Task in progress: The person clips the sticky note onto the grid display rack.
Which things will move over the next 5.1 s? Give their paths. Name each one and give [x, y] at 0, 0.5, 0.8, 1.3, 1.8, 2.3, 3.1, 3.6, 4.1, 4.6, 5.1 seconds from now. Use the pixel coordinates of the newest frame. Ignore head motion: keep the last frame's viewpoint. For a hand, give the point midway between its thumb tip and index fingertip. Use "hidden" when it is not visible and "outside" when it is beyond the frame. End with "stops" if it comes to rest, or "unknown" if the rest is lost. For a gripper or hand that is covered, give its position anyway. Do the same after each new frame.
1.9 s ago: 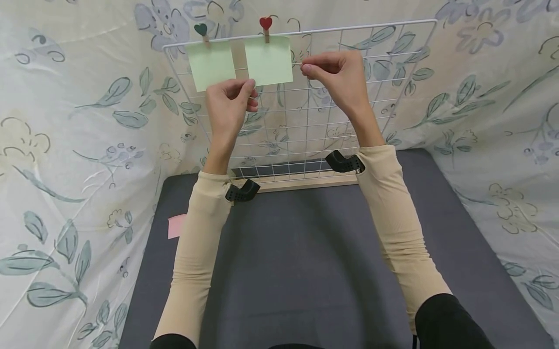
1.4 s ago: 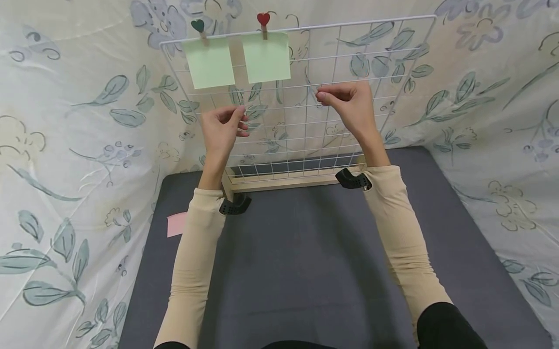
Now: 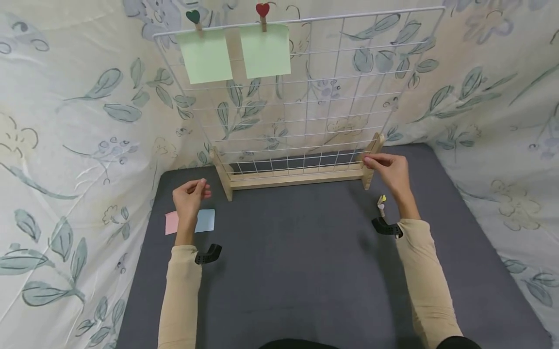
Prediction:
blue sticky note: [204, 220] [204, 220] [204, 220] [204, 220] [204, 220] [204, 219] [212, 226] [217, 225] [220, 224] [227, 220] [234, 208]
white heart clothespin: [381, 207] [381, 207] [381, 207] [381, 207] [376, 207] [375, 209] [380, 210] [383, 211] [382, 213] [381, 212] [371, 194]
left hand: [205, 180] [194, 200] [191, 210] [192, 215] [190, 217] [192, 215] [199, 221] [203, 223] [207, 221] [214, 217] [221, 205]
right hand: [368, 157] [381, 176] [387, 191] [388, 203] [379, 204] [376, 208] [377, 205] [384, 207] [384, 210] [383, 208] [373, 191]

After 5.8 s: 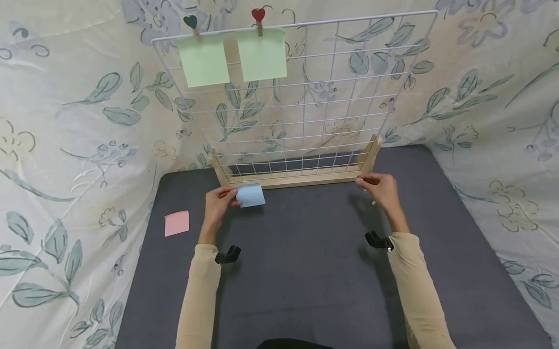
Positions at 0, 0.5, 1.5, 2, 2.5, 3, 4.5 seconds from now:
blue sticky note: [250, 196] [261, 177] [276, 158] [281, 151] [289, 145] [293, 135] [316, 94]
white heart clothespin: [359, 181] [352, 170] [336, 143] [335, 134] [336, 122] [337, 110] [350, 66]
left hand: [239, 190] [250, 170] [264, 149] [268, 142] [277, 133] [281, 123] [300, 76]
right hand: [360, 178] [352, 166] [335, 139] [334, 131] [336, 118] [337, 103] [354, 56]

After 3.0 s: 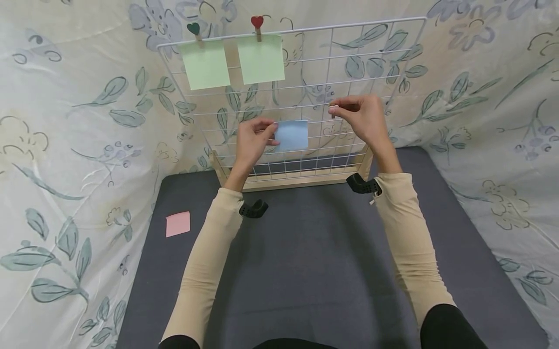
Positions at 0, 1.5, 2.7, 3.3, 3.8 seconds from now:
blue sticky note: [291, 136] [312, 96] [319, 61] [321, 53] [320, 52]
white heart clothespin: [333, 111] [344, 70] [326, 17] [321, 22] [319, 22]
left hand: [279, 124] [297, 80] [304, 40] [303, 33] [302, 33]
right hand: [333, 106] [348, 61] [327, 4] stops

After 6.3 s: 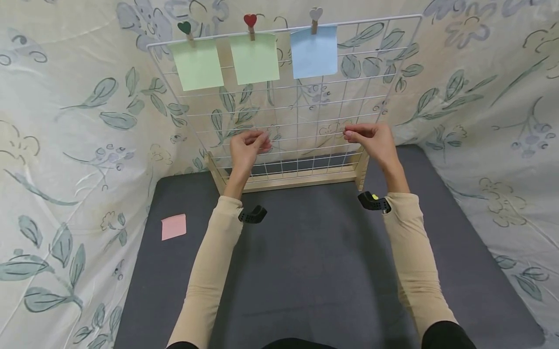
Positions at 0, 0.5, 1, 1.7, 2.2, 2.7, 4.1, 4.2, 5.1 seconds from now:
pink sticky note: [174, 227] [174, 227] [174, 227] [174, 227] [174, 227] [174, 227] [183, 218] [182, 216] [205, 208]
left hand: [268, 133] [254, 146] [240, 162] [220, 191] [189, 209] [162, 219] [169, 221] [170, 220] [190, 206]
right hand: [348, 130] [356, 144] [360, 159] [369, 182] [383, 190] [381, 195] [377, 191] [377, 191] [380, 183]

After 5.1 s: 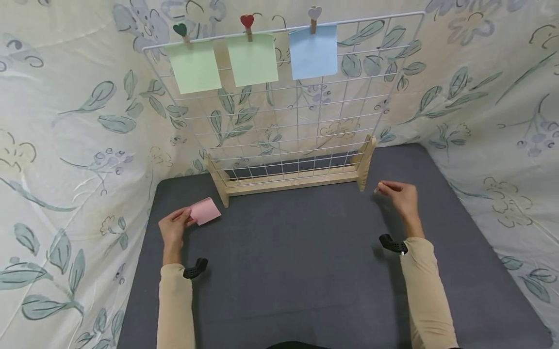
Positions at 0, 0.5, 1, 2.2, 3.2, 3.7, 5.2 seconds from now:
pink sticky note: [204, 211] [223, 201] [235, 195] [281, 184] [303, 170] [313, 165] [347, 137]
yellow heart clothespin: [378, 188] [378, 177] [377, 172] [372, 162] [368, 146] [366, 139] [376, 107]
left hand: [191, 209] [210, 196] [223, 188] [269, 175] [293, 159] [302, 155] [335, 123]
right hand: [383, 183] [382, 174] [380, 169] [374, 159] [371, 142] [367, 136] [378, 104]

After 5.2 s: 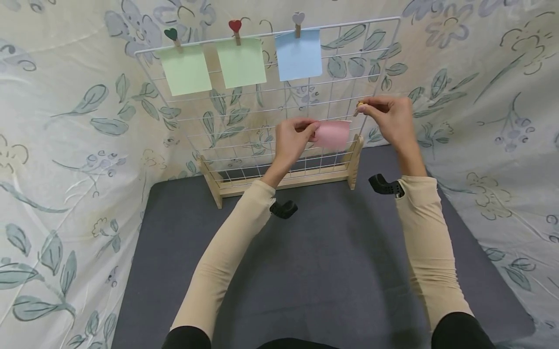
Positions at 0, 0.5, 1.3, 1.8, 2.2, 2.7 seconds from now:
pink sticky note: [332, 135] [340, 115] [349, 73] [346, 64] [349, 60] [350, 57]
yellow heart clothespin: [359, 107] [364, 96] [380, 67] [383, 44] [371, 16] [364, 9]
left hand: [322, 122] [328, 102] [334, 60] [333, 48] [338, 40] [336, 34]
right hand: [361, 104] [367, 91] [383, 60] [387, 36] [377, 5] outside

